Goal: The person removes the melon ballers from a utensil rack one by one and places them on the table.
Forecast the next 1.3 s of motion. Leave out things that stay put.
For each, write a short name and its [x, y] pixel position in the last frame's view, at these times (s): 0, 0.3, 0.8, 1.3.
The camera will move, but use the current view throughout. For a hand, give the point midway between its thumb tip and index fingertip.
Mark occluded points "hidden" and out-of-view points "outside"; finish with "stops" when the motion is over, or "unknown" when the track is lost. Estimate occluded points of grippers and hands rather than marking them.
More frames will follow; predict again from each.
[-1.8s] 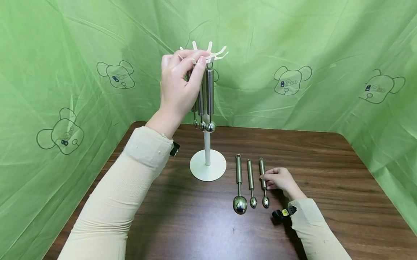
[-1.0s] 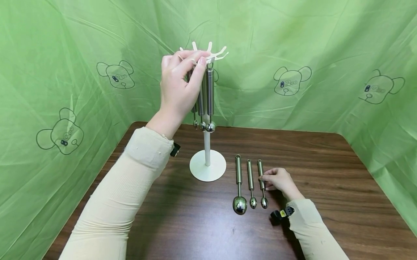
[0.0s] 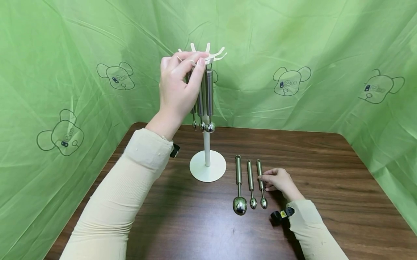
right hand: [261, 178] [263, 174] [264, 157] [254, 142]

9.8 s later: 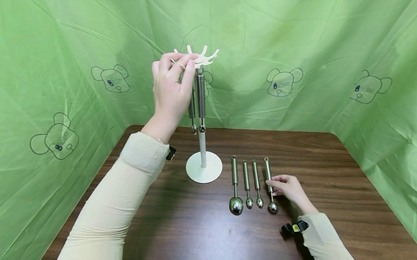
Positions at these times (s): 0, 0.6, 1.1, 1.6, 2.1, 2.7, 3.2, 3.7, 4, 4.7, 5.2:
right hand: [268, 182] [266, 183] [266, 184] [265, 184] [266, 181] [267, 166] [258, 154] [249, 142] [244, 135] [234, 117] [225, 105]

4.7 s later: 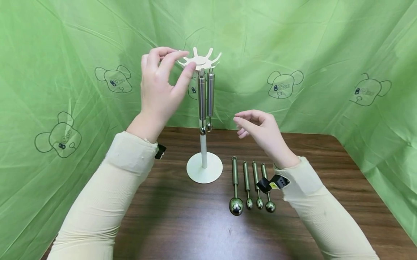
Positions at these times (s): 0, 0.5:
left hand: [189, 58] [197, 62]
right hand: [235, 117] [226, 106]

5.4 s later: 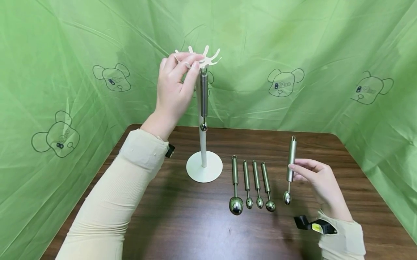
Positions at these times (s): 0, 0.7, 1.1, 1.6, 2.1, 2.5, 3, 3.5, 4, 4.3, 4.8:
narrow oval steel melon baller: [291, 170] [287, 178] [282, 183] [279, 186] [278, 187] [277, 187] [277, 187] [277, 187] [280, 209] stops
right hand: [293, 165] [287, 173] [282, 177] [278, 182] [277, 183] [276, 183] [276, 183] [275, 182] [279, 172] [272, 164] [258, 153]

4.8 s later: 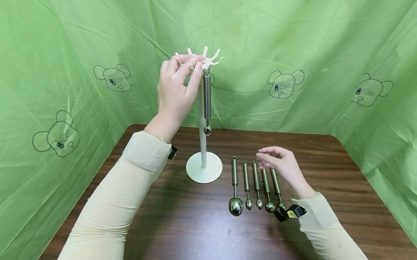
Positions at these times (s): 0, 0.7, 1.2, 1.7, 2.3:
right hand: [258, 153] [235, 127] [220, 113] [206, 105] [205, 107]

